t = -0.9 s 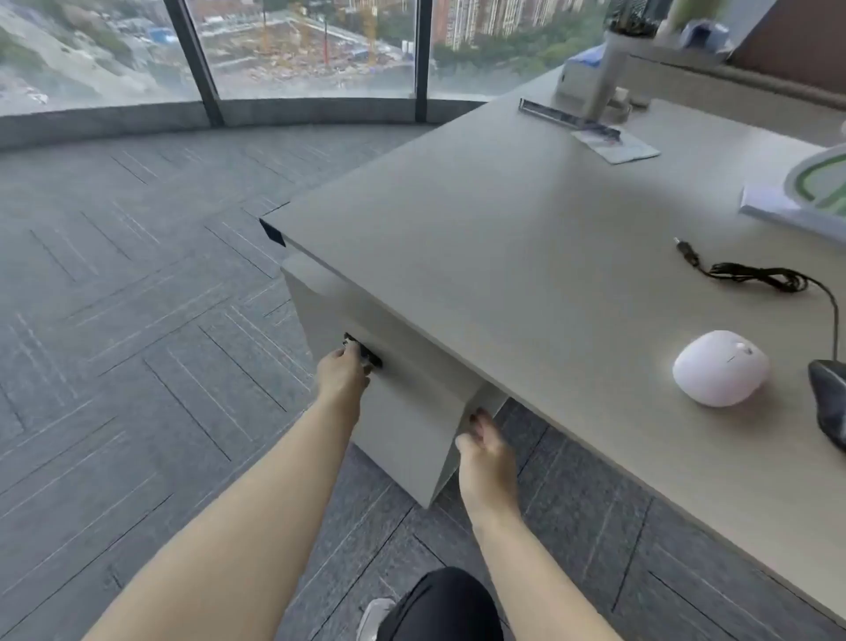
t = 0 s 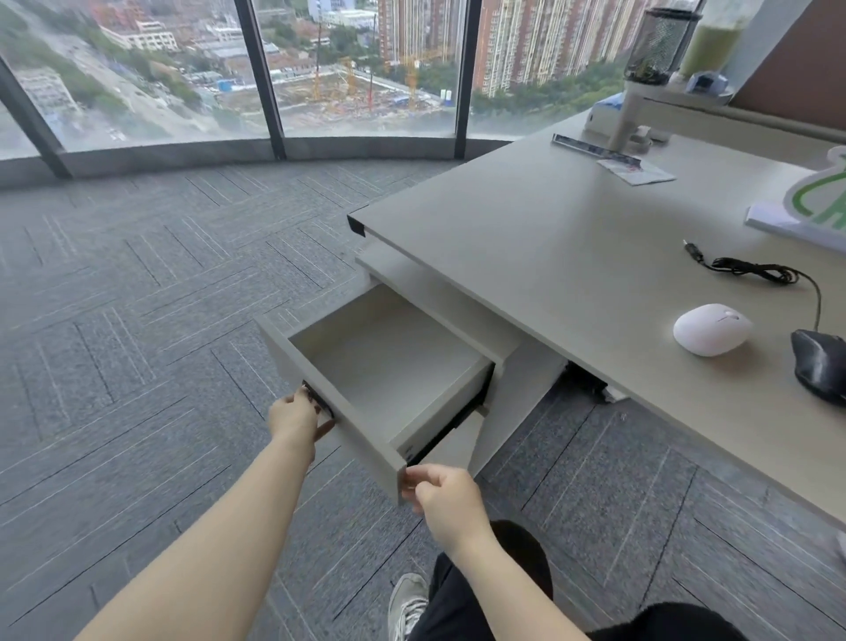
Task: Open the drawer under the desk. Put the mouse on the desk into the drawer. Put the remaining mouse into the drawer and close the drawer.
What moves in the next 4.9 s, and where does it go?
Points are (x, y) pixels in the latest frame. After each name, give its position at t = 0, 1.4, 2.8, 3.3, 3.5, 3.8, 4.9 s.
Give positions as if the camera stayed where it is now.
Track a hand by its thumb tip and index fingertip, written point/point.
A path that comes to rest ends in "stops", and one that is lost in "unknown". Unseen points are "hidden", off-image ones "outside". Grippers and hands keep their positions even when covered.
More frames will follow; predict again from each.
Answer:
beige cabinet drawer: (377, 383) (331, 402) stops
pinkish-white wireless mouse: (713, 329) (712, 329) (298, 328) (345, 378) (346, 377) hidden hidden
black wired mouse: (822, 365) (811, 359) (401, 310) (405, 379) (397, 380) (410, 391) (410, 391)
left hand: (306, 392)/(313, 395) (708, 334)/(688, 298) (312, 330)/(285, 316) (357, 385)/(334, 371) (342, 366)/(322, 362) (371, 304)/(366, 294) outside
right hand: (422, 492)/(395, 481) (816, 377)/(837, 340) (395, 323)/(399, 282) (403, 402)/(403, 375) (397, 383)/(401, 363) (438, 324)/(430, 311) outside

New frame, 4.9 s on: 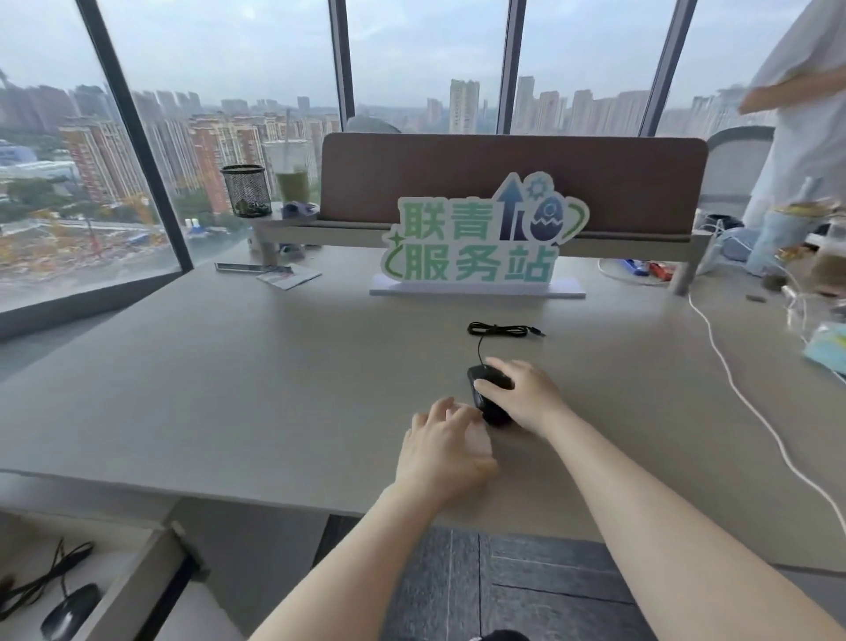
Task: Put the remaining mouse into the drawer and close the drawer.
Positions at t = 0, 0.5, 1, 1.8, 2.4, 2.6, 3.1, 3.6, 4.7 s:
beige cabinet drawer: (73, 588) (73, 588) (73, 588) (73, 588) (73, 588) outside outside (81, 586) (131, 515)
white wireless mouse: (473, 434) (366, 400) outside outside outside outside outside outside hidden
black wired mouse: (490, 394) (450, 356) (10, 433) outside outside outside outside outside hidden
left hand: (486, 457)/(482, 413) (374, 418)/(363, 381) outside outside outside outside outside outside (74, 548)/(75, 511)
right hand: (474, 384)/(485, 362) (447, 372)/(453, 339) (1, 464)/(1, 397) outside outside outside outside outside (164, 541)/(190, 532)

